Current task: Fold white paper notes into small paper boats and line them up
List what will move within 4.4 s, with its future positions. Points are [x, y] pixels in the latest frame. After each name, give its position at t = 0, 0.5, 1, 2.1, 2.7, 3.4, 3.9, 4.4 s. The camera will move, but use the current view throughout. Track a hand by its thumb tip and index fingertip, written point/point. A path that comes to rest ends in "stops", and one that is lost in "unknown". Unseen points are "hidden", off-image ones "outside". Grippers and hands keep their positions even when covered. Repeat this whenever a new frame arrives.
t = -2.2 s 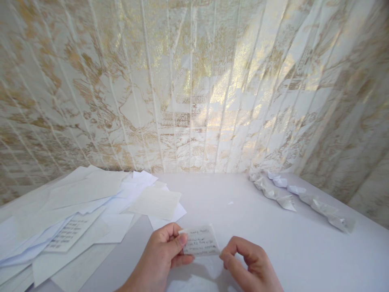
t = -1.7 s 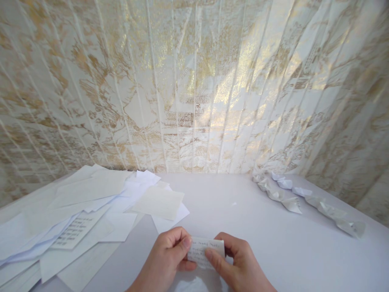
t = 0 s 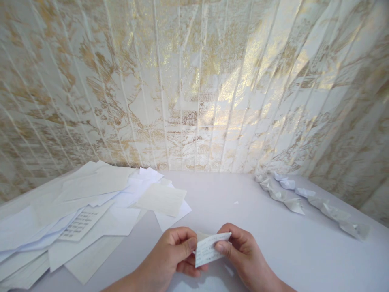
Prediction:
folded white paper note with handwriting: [209, 247] [205, 244] [196, 246] [198, 241] stops
left hand: [204, 234]/[200, 249] [201, 240]/[187, 246] [178, 242]/[190, 218] [189, 257]/[190, 264] [194, 250]/[191, 259] [195, 248]/[191, 258] [194, 260]/[194, 249] [192, 251]/[192, 245]
right hand: [215, 240]/[219, 250] [215, 254]/[207, 254] [211, 260]/[210, 279] [212, 247]/[213, 260] stops

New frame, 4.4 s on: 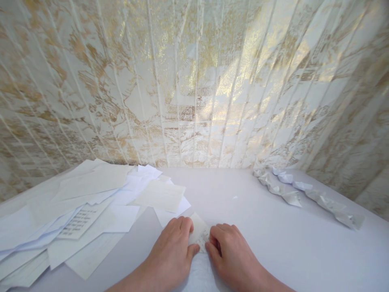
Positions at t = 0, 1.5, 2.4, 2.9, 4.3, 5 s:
folded white paper note with handwriting: [199, 234] [200, 237] [204, 239] [200, 237] [198, 243] [198, 243]
left hand: [192, 245]/[192, 239] [186, 249]/[190, 241] [192, 250]/[195, 253] [197, 233]/[189, 240] [187, 268]/[189, 268] [192, 256]/[188, 264]
right hand: [212, 241]/[212, 252] [219, 247]/[218, 243] [205, 243]/[216, 249] [220, 250]/[205, 246] [211, 255]/[211, 264] [211, 252]/[210, 260]

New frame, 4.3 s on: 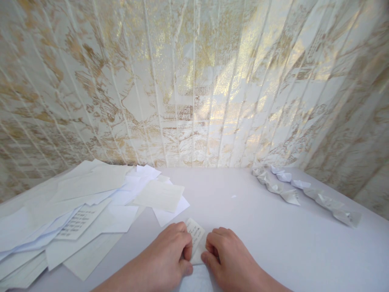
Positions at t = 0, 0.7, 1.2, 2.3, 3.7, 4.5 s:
folded white paper note with handwriting: [197, 242] [197, 242] [197, 242] [201, 245] [187, 261] [198, 257]
left hand: [186, 267]/[188, 267] [191, 255]/[186, 263] [193, 257]/[187, 263] [183, 261]/[188, 252] [185, 247]/[196, 234] [184, 279]/[192, 265]
right hand: [210, 253]/[210, 262] [209, 251]/[209, 259] [209, 251]/[209, 259] [220, 255]/[211, 239] [201, 259]/[198, 265] [215, 269]/[210, 275]

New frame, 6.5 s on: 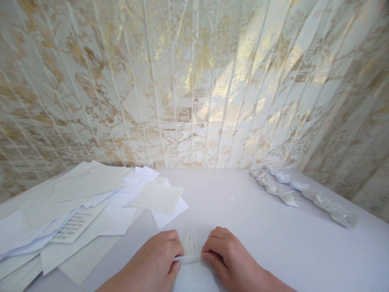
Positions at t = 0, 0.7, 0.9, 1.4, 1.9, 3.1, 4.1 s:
left hand: [175, 261]/[180, 275] [170, 254]/[172, 255] [165, 255]/[169, 250] [193, 264]/[188, 271] [195, 261]/[185, 266] [174, 263]/[170, 280] [187, 259]/[189, 246]
right hand: [208, 253]/[205, 264] [208, 248]/[206, 254] [207, 247]/[206, 253] [209, 249]/[208, 248] [226, 246]/[216, 246] [207, 262]/[207, 252] [208, 252]/[213, 252]

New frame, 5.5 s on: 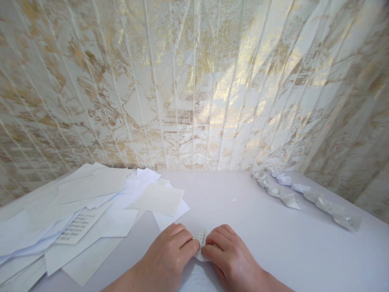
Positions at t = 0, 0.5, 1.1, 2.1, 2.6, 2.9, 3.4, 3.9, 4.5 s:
left hand: [190, 251]/[195, 260] [180, 261]/[187, 271] [191, 248]/[191, 258] [185, 241]/[183, 250] [185, 243]/[184, 250] [184, 243]/[183, 249] [184, 244]/[183, 251] [179, 249]/[202, 244] [194, 256]/[208, 256]
right hand: [208, 248]/[207, 265] [226, 249]/[219, 267] [217, 246]/[221, 261] [213, 241]/[216, 250] [213, 241]/[213, 249] [214, 242]/[213, 249] [214, 239]/[213, 247] [213, 240]/[215, 244] [213, 240]/[216, 245]

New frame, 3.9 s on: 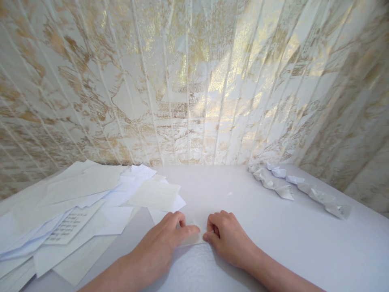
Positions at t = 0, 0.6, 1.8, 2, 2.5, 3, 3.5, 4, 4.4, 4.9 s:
folded white paper note with handwriting: [194, 234] [194, 234] [193, 236] [191, 237] [193, 233] [189, 221] [194, 227] [196, 239] [193, 242] [191, 243]
left hand: [175, 244]/[198, 237] [190, 250]/[204, 249] unknown
right hand: [209, 233]/[211, 237] [209, 233]/[212, 238] [210, 235]/[211, 235] [208, 235]/[208, 235] [214, 235]/[211, 240] [211, 222]/[214, 226] [200, 236]/[201, 236] [209, 227]/[209, 226] [213, 225]/[209, 230] [222, 222]/[217, 233]

